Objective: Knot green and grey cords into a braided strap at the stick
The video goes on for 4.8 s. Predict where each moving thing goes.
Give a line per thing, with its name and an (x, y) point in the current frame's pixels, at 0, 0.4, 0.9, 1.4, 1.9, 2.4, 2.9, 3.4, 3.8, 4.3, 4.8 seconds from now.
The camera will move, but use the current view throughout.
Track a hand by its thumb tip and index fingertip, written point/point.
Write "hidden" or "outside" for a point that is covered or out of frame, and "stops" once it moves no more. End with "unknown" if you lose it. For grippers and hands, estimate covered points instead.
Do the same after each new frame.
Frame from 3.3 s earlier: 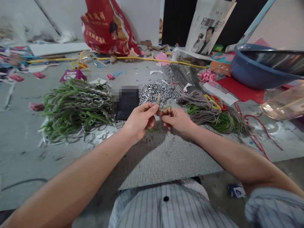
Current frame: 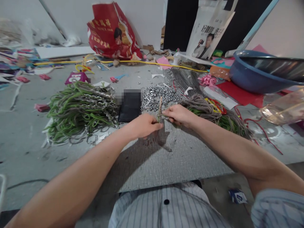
grey cord: (161, 139) (163, 139) (163, 142) (165, 144) (166, 145) (164, 131) (165, 132) (165, 132) (166, 133) (164, 135) (164, 135)
left hand: (163, 125)/(155, 134) (151, 124)/(145, 128) (157, 125)/(163, 128) (154, 131)/(164, 132) (157, 137)/(159, 140) (160, 141)/(149, 145) (159, 134)/(158, 135) (157, 130)/(160, 131) (156, 128)/(161, 128) (156, 129)/(161, 131) (156, 129)/(161, 131)
right hand: (162, 112)/(167, 117) (174, 125)/(177, 123) (168, 132)/(164, 130) (169, 137)/(163, 136) (171, 140)/(167, 141) (172, 149)/(180, 149) (172, 109)/(168, 107) (168, 104)/(167, 104) (164, 121)/(165, 121) (162, 124)/(164, 126) (161, 124)/(164, 125)

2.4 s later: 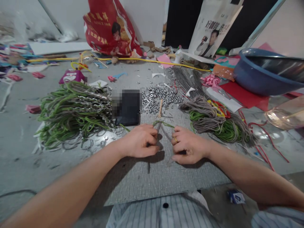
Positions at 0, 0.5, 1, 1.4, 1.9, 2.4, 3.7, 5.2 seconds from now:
green cord: (162, 123) (162, 123) (162, 123) (160, 124) (159, 124) (159, 125) (165, 126) (154, 125)
grey cord: (164, 136) (165, 138) (165, 138) (166, 139) (164, 140) (163, 140) (163, 138) (157, 147)
left hand: (159, 148)/(147, 152) (158, 140)/(158, 141) (157, 135)/(160, 136) (155, 134)/(161, 132) (155, 134)/(160, 135) (156, 134)/(160, 135) (151, 128)/(153, 127) (155, 121)/(151, 124)
right hand: (172, 158)/(180, 156) (173, 112)/(169, 110) (169, 106)/(167, 106) (164, 125)/(164, 125) (162, 128)/(164, 130) (161, 128)/(163, 129) (182, 129)/(182, 128) (160, 133)/(157, 126)

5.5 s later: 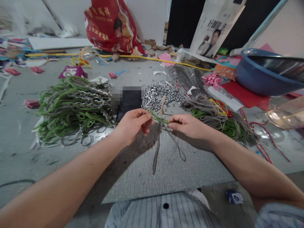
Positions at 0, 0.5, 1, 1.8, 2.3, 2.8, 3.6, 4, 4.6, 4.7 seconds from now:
green cord: (159, 118) (158, 119) (168, 122) (163, 120) (162, 119) (155, 122) (159, 121) stops
left hand: (153, 116)/(150, 119) (152, 126)/(157, 114) (154, 125)/(159, 120) (166, 129)/(165, 124) (163, 128)/(163, 131) (162, 125)/(164, 129) (162, 125)/(160, 129) (162, 124)/(160, 129) (162, 121)/(158, 128) (161, 122)/(158, 128)
right hand: (168, 125)/(169, 129) (164, 129)/(170, 134) (182, 131)/(181, 128) (168, 118)/(170, 120) (170, 114)/(171, 117) (166, 127)/(153, 121) (166, 124)/(159, 117) (165, 124)/(160, 124) stops

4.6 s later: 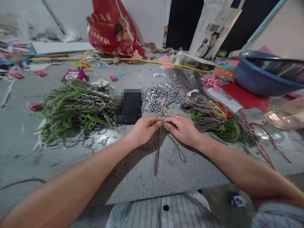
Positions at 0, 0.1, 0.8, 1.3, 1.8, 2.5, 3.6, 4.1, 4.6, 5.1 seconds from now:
left hand: (162, 123)/(158, 130) (161, 123)/(158, 130) (160, 122)/(159, 130) (160, 124)/(161, 125) (161, 123)/(159, 129) (158, 129)/(158, 128) stops
right hand: (165, 123)/(162, 126) (164, 124)/(161, 125) (166, 124)/(164, 126) (167, 117)/(167, 120) (165, 125)/(162, 127) (165, 131)/(165, 132) (167, 124)/(167, 126) (164, 125)/(164, 126) (163, 126)/(163, 127) (163, 129)/(161, 125)

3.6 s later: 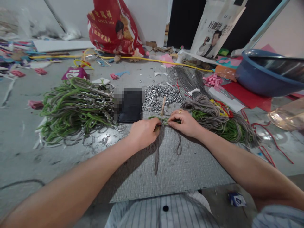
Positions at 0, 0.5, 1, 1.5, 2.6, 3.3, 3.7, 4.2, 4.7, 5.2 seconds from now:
left hand: (157, 127)/(159, 125) (159, 127)/(159, 125) (160, 127)/(159, 125) (159, 126)/(160, 127) (146, 131)/(146, 133) (146, 131)/(144, 130) (152, 129)/(152, 129) (145, 133)/(144, 135) (158, 125)/(152, 127) (148, 101)/(160, 105)
right hand: (168, 123)/(168, 125) (165, 124)/(165, 125) (164, 125)/(164, 126) (164, 128)/(162, 124) (161, 131)/(159, 124) (165, 130)/(163, 129) (165, 130)/(163, 129) (165, 130)/(164, 129) (165, 132)/(163, 126) (160, 132)/(158, 125)

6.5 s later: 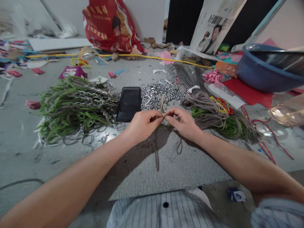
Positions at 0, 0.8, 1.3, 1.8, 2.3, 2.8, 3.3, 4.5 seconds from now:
green cord: (163, 117) (163, 118) (157, 118) (157, 117) (157, 117) (157, 117) (161, 117) (161, 118)
left hand: (162, 119)/(163, 122) (162, 122)/(163, 124) (159, 127)/(162, 131) (159, 128)/(160, 131) (159, 128)/(160, 131) (159, 128)/(161, 130) (162, 131)/(163, 127) (158, 126)/(160, 129)
right hand: (165, 116)/(165, 119) (165, 120)/(167, 124) (165, 130)/(163, 125) (165, 129)/(164, 125) (165, 128)/(164, 125) (166, 127)/(166, 128) (168, 127)/(167, 130) (168, 126)/(166, 127)

